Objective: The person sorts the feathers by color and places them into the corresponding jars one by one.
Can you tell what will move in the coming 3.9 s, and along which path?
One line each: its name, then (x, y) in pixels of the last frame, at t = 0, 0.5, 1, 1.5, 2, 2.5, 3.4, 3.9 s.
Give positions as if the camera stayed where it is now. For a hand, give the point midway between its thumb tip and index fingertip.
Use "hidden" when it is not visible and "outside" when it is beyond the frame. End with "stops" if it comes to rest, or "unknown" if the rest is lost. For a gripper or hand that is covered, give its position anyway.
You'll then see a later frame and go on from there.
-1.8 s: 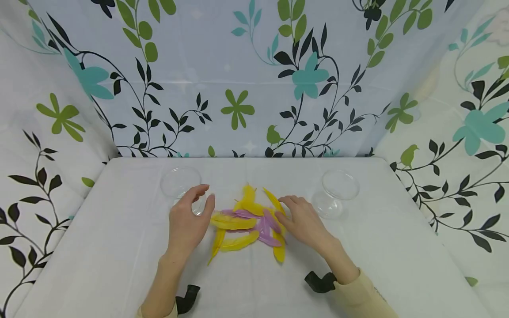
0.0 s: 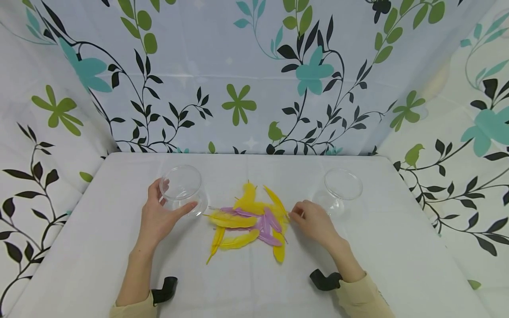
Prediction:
yellow feather: (257, 208) (262, 197) (258, 187) (244, 175) (212, 179) (194, 190) (183, 196) (186, 206)
right hand: (286, 216) (288, 205) (278, 196) (265, 184) (231, 184) (209, 193) (195, 199) (198, 202)

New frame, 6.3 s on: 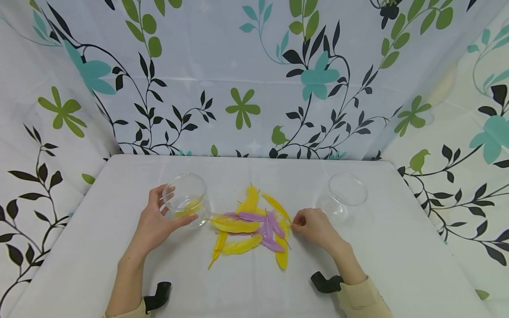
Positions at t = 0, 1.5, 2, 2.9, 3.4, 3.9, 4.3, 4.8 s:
slender curved yellow feather: (277, 205) (278, 189) (273, 188) (216, 179) (196, 189) (186, 193) (192, 203) (196, 205)
right hand: (289, 226) (294, 207) (291, 203) (244, 191) (219, 195) (204, 194) (198, 197) (197, 201)

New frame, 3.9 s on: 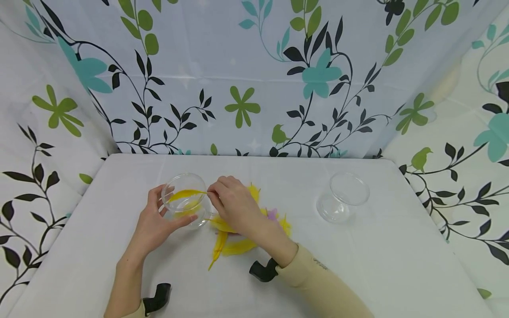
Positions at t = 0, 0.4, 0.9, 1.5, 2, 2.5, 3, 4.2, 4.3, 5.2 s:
slender curved yellow feather: (185, 193) (192, 204) (195, 206) (198, 203) stops
long fluffy yellow feather: (285, 229) (285, 229) (285, 229) (285, 229) (285, 229) (285, 229) (285, 229) (278, 241) stops
right hand: (204, 195) (198, 198) (197, 202) (214, 206) (246, 209) (280, 209) (280, 213) (286, 218) (286, 218) (288, 210)

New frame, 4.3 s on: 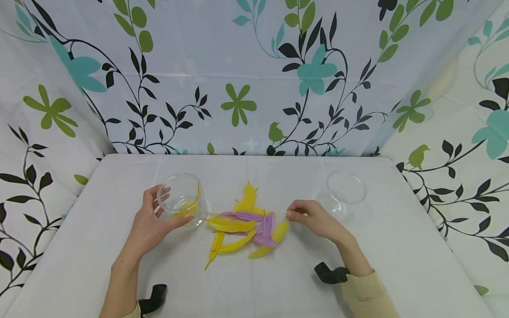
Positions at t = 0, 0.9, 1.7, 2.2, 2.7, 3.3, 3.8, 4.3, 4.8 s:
long fluffy yellow feather: (274, 240) (274, 238) (257, 209) (230, 182) (202, 185) (186, 202) (181, 206) (189, 203) (189, 203)
right hand: (283, 216) (284, 208) (274, 185) (254, 166) (220, 171) (193, 194) (186, 201) (196, 201) (207, 205)

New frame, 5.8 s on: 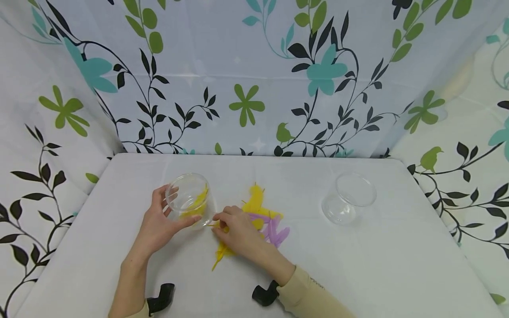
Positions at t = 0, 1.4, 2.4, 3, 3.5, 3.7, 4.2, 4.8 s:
broad yellow feather: (224, 227) (239, 208) (227, 177) (203, 189) (197, 200) stops
right hand: (209, 225) (224, 205) (242, 176) (216, 180) (204, 194) (199, 198) (201, 205) (216, 229)

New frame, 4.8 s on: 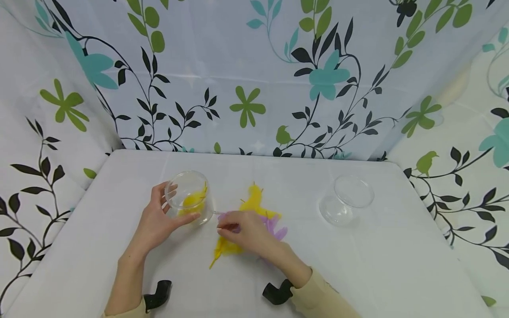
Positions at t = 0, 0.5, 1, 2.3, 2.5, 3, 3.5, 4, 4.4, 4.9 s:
curved yellow feather: (231, 248) (245, 240) (256, 234) (238, 247) (243, 244) (234, 244) (234, 234) (234, 229) (237, 223) (229, 199)
right hand: (214, 230) (219, 248) (217, 253) (217, 250) (218, 246) (222, 237) (228, 223) (233, 216) (237, 210) (234, 184)

